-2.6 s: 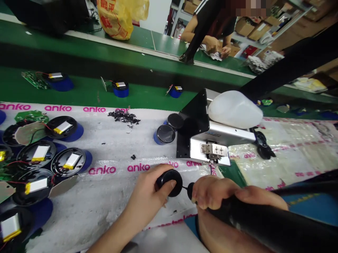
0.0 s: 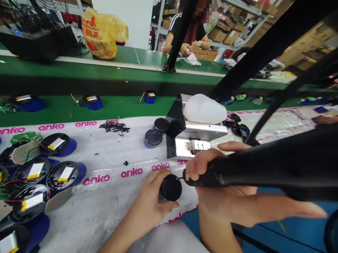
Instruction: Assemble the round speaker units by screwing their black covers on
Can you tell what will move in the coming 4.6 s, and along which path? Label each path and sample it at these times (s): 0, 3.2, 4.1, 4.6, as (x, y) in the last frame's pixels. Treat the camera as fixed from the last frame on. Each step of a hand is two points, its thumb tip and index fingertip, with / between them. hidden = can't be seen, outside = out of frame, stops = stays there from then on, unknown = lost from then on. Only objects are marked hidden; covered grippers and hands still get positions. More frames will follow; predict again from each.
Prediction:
black electric screwdriver: (269, 167) (147, 175) stops
round blue speaker unit: hidden (136, 205) (135, 206) (127, 210)
left hand: (174, 203)/(173, 174) (101, 169)/(106, 159) (124, 136)/(127, 139) (111, 210)/(109, 204)

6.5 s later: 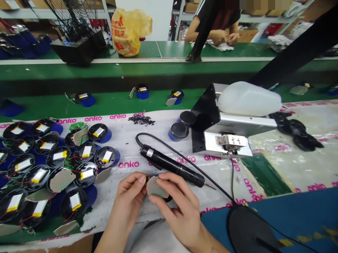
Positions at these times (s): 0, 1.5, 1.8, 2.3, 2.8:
left hand: (147, 176)/(147, 183) (160, 191)/(164, 173) (166, 181)/(165, 172) (166, 182)/(164, 174) (155, 182)/(161, 170)
right hand: (155, 195)/(156, 183) (169, 202)/(170, 186) (168, 204)/(170, 187) (169, 195)/(162, 180) (163, 196)/(157, 185)

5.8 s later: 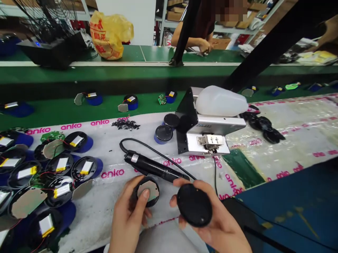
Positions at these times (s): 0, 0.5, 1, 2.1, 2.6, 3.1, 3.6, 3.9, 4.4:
black electric screwdriver: (156, 168) (156, 168) (156, 168) (156, 168) (150, 165) hidden outside outside (277, 162)
round blue speaker unit: (146, 192) (148, 191) (147, 192) (142, 194) (146, 195) (163, 185) (177, 167) stops
round black cover: (194, 205) (168, 197) (163, 196) (145, 193) (149, 194) (165, 185) (178, 168) stops
left hand: (150, 186)/(144, 177) (152, 187)/(146, 181) (150, 187)/(147, 181) (137, 198)/(144, 177) (150, 191)/(148, 177) (174, 179)/(164, 168) (183, 167)/(179, 160) (184, 169)/(182, 159) (185, 169)/(184, 162)
right hand: (202, 221)/(192, 178) (165, 212)/(166, 185) (162, 211)/(160, 180) (145, 207)/(138, 178) (162, 182)/(156, 162) unknown

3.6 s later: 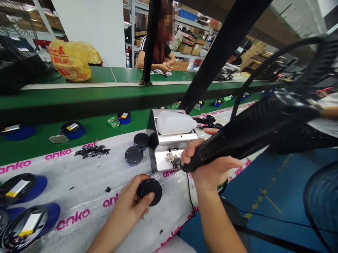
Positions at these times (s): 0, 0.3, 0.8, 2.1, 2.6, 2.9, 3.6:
black electric screwdriver: (248, 134) (224, 180) (193, 191) (208, 162) (179, 192) (176, 199) (180, 192)
left hand: (154, 191)/(152, 182) (155, 192)/(155, 180) (155, 192)/(157, 183) (157, 213)/(156, 182) (159, 208)/(156, 186) (150, 195)/(156, 199) (152, 195)/(158, 195)
right hand: (254, 166)/(208, 133) (271, 220)/(196, 161) (209, 219)/(172, 177) (218, 205)/(170, 155) unknown

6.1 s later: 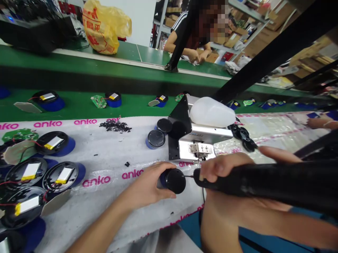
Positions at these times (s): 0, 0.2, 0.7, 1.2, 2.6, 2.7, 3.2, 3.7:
black electric screwdriver: (275, 183) (265, 162) (258, 173) (306, 176) (322, 211) (335, 220) outside outside
left hand: (176, 197)/(179, 170) (177, 197)/(179, 169) (178, 197)/(179, 170) (177, 195)/(177, 171) (205, 184)/(212, 185) (208, 188)/(215, 191) (211, 184)/(218, 188) (238, 134)/(230, 135)
right hand: (328, 195)/(259, 144) (313, 195)/(221, 141) (286, 204)/(215, 152) outside/(265, 156) (331, 229)/(283, 189) outside/(288, 193) outside outside

